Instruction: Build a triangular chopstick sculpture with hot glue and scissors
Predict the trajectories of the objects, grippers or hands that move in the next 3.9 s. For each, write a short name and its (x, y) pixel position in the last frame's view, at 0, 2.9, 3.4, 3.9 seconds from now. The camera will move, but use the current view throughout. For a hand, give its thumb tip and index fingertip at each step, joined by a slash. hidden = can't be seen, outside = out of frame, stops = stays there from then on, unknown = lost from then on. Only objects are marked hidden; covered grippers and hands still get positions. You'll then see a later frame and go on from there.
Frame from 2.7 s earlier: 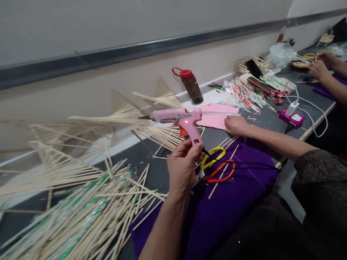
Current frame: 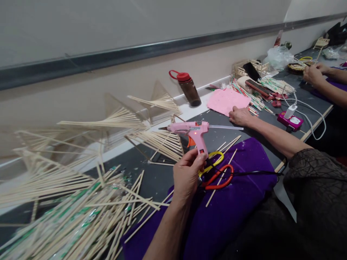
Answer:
pink hot glue gun: (193, 131) (235, 113) stops
left hand: (206, 154)/(204, 149) (156, 162)/(156, 159) (160, 162)/(159, 159) (149, 162)/(152, 160)
right hand: (230, 118)/(232, 116) (243, 119)/(236, 113) (242, 123)/(240, 124) (226, 129)/(230, 131)

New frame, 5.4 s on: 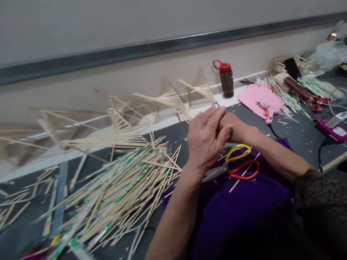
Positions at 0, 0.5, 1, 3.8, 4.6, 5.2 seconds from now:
twisted triangular chopstick sculpture: (188, 118) (188, 118) (188, 118) (181, 119) (221, 110) (161, 81)

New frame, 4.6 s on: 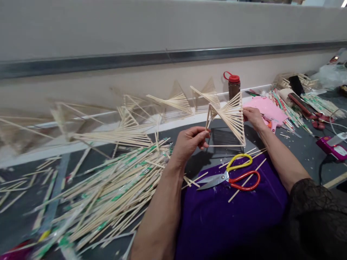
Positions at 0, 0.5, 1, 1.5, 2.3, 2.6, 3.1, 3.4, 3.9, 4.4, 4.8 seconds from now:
twisted triangular chopstick sculpture: (229, 119) (185, 92) (185, 94) (186, 91) (198, 95) (199, 96) (201, 103) (204, 105) (212, 111) (209, 114) (219, 116)
left hand: (209, 133)/(209, 133) (176, 119)/(178, 119) (176, 118)/(178, 118) (176, 118)/(180, 117) (184, 119)/(187, 118) (187, 120)/(189, 119) (197, 122)/(198, 122) (204, 125)/(205, 125) (215, 131)/(217, 128) (226, 139)/(227, 129) (212, 129)/(214, 132)
right hand: (242, 111)/(239, 113) (226, 133)/(221, 133) (222, 142)/(217, 144) unknown

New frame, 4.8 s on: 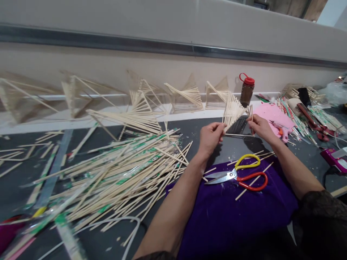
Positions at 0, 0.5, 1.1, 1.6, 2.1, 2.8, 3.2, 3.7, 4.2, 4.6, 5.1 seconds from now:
twisted triangular chopstick sculpture: (235, 114) (231, 125) (231, 126) (232, 126) (231, 126) (231, 126) (230, 124) (225, 118) (223, 117) (224, 119) (227, 122)
left hand: (226, 126)/(228, 129) (209, 123)/(207, 121) (212, 129)/(210, 124) (228, 127)/(229, 123) (231, 134)/(230, 128) (234, 146)/(232, 143) (233, 143)/(231, 141) (231, 137)/(226, 136) (230, 136)/(225, 135) (231, 137)/(226, 137) (231, 141)/(226, 141)
right hand: (249, 124)/(247, 123) (250, 122)/(245, 121) (249, 124)/(244, 122) (252, 118)/(249, 115) (239, 122)/(239, 124) (253, 135)/(254, 134) (257, 131)/(255, 132) (267, 119)/(267, 121) (282, 114)/(282, 119) (251, 129)/(252, 130) (260, 127)/(258, 122)

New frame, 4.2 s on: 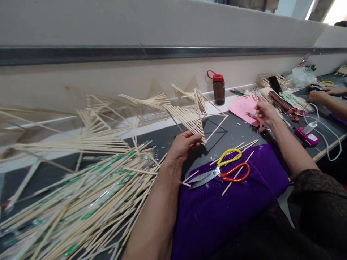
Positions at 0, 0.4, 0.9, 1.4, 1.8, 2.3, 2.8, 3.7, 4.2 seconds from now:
twisted triangular chopstick sculpture: (192, 118) (196, 120) (198, 123) (195, 123) (195, 121) (197, 122) (197, 121) (192, 119) (192, 117)
right hand: (254, 104)/(255, 108) (227, 124)/(229, 125) (236, 121)/(233, 116) (233, 118)/(237, 120) (268, 96)/(270, 100) (276, 121)/(270, 119) (257, 121)/(257, 124) (206, 145)/(207, 143) (216, 140)/(217, 141)

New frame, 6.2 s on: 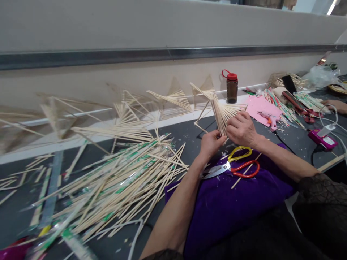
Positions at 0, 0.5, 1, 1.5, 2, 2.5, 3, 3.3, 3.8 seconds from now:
twisted triangular chopstick sculpture: (223, 116) (213, 114) (225, 121) (226, 122) (221, 119) (219, 119) (216, 120) (206, 116) (207, 112)
left hand: (224, 137)/(223, 138) (216, 140)/(218, 138) (221, 143)/(221, 144) (222, 145)/(222, 144) (222, 146)/(221, 146) (223, 147)/(220, 146) (219, 146)/(217, 146) (214, 144)/(213, 143) (216, 138)/(214, 139)
right hand: (226, 129)/(229, 131) (272, 121)/(270, 114) (249, 102)/(246, 105) (244, 101)/(243, 103) (247, 105)/(249, 107) (250, 104)/(250, 107) unknown

